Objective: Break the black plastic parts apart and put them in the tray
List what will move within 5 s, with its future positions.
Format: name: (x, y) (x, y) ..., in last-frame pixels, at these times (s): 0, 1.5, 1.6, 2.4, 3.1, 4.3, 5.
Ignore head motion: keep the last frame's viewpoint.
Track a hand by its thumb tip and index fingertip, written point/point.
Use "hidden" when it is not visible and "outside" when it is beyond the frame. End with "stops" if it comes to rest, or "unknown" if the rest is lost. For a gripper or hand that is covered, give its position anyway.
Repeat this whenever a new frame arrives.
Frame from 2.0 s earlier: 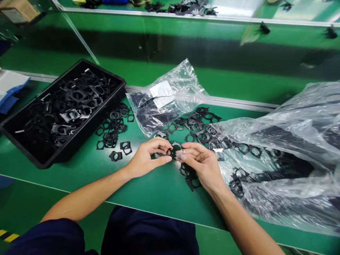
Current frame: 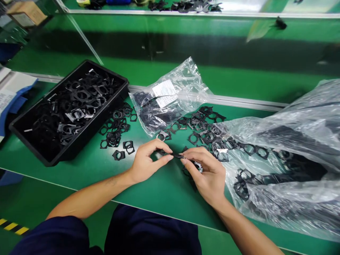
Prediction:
black plastic frame with round hole: (177, 156) (182, 155) (180, 157) (176, 158) (178, 159) (176, 161) (177, 163)
left hand: (172, 155)/(170, 154) (169, 155)/(176, 156) (170, 156)/(176, 158) (171, 156)/(172, 155) (172, 158)/(173, 162) (173, 161)/(175, 164) (175, 166)/(177, 163)
right hand: (183, 158)/(183, 159) (183, 155)/(188, 157) (184, 153)/(187, 154) (181, 160)/(182, 162) (184, 158)/(182, 161) (182, 164)/(172, 165) (182, 162)/(177, 163)

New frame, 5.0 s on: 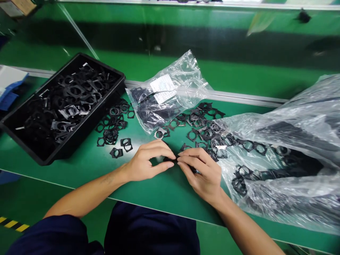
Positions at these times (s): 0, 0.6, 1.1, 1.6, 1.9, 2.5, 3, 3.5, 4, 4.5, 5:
black plastic frame with round hole: (176, 160) (174, 160) (174, 161) (172, 159) (173, 161) (171, 159) (175, 153) (176, 153) (176, 155) (176, 153) (176, 152)
left hand: (174, 163)/(176, 160) (171, 160)/(170, 163) (174, 171)/(176, 162) (171, 159)/(177, 158) (172, 162)/(176, 160) (172, 159)/(174, 158) (173, 153)/(170, 151) (174, 152)/(172, 150) (175, 158)/(171, 156) (174, 151)/(171, 151) (174, 151)/(172, 148)
right hand: (180, 158)/(175, 160) (179, 160)/(173, 163) (178, 159)/(175, 161) (178, 159)/(176, 159) (179, 160)/(177, 160) (176, 159)/(173, 160) (178, 153)/(181, 154) (178, 153)/(182, 154) (178, 154)/(180, 154) (179, 154)/(179, 151) (178, 151)/(176, 150)

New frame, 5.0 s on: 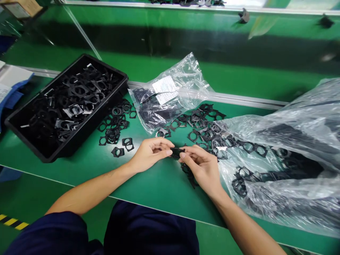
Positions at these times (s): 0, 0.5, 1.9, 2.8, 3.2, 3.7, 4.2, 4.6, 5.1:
black plastic frame with round hole: (177, 152) (175, 150) (177, 156) (174, 160) (176, 155) (177, 155) (175, 154) (176, 156) (177, 157)
left hand: (175, 151)/(172, 148) (175, 149)/(169, 147) (176, 157)/(173, 154) (174, 163)/(171, 160) (176, 153)/(174, 152) (176, 152)/(172, 151) (173, 152)/(171, 151) (169, 152)/(171, 155) (173, 159)/(173, 158)
right hand: (179, 151)/(177, 150) (173, 156)/(173, 156) (177, 154)/(180, 166) (175, 157)/(176, 161) (180, 155)/(179, 151) (178, 155)/(181, 153) (177, 157)/(179, 154) (182, 157)/(179, 154) (181, 155)/(178, 156)

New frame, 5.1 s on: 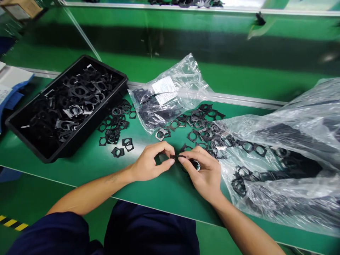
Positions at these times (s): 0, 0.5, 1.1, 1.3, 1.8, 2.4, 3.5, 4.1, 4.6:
black plastic frame with round hole: (177, 157) (176, 154) (176, 155) (163, 145) (163, 145) (163, 145) hidden hidden hidden
small black square plastic ring: (127, 142) (127, 142) (127, 142) (127, 142) (127, 142) (135, 142) (177, 150) stops
black plastic frame with round hole: hidden hidden hidden hidden (189, 142) (183, 148) (180, 151) stops
left hand: (173, 159)/(173, 157) (177, 153)/(172, 152) (174, 153)/(174, 152) (151, 135)/(156, 135) (88, 104)/(97, 101) (138, 142)/(140, 141) (176, 147)/(176, 149) (176, 148)/(175, 145) (174, 145)/(176, 145)
right hand: (180, 154)/(177, 155) (178, 153)/(177, 151) (189, 145)/(184, 146) (190, 140)/(187, 136) (186, 144)/(184, 144) (183, 148)/(182, 148) (179, 152)/(179, 152) (183, 152)/(181, 152) (184, 149)/(183, 152)

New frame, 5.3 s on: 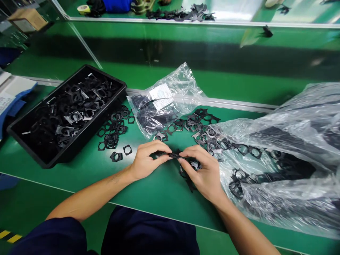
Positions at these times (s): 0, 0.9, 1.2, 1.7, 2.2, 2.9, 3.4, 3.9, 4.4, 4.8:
left hand: (172, 154)/(172, 153) (172, 156)/(173, 156) (173, 157)/(173, 158) (171, 155)/(173, 154) (171, 159)/(173, 161) (169, 162)/(174, 165) (173, 164)/(175, 162) (172, 154)/(171, 152) stops

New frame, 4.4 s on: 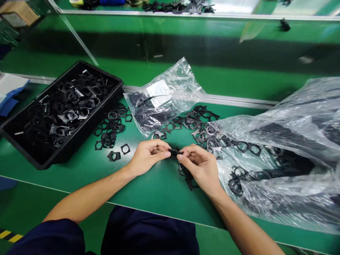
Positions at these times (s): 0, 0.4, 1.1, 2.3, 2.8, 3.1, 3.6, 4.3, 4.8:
left hand: (173, 152)/(169, 149) (174, 152)/(169, 150) (174, 162)/(171, 158) (173, 150)/(170, 145) (173, 152)/(171, 150) (174, 152)/(171, 151) (173, 157)/(173, 153) (174, 152)/(171, 150) (167, 152)/(168, 154)
right hand: (176, 153)/(179, 155) (176, 154)/(180, 157) (175, 153)/(182, 159) (176, 154)/(176, 161) (177, 154)/(175, 156) (178, 153)/(176, 162) (176, 153)/(175, 160) (175, 155)/(176, 154) (177, 154)/(177, 153)

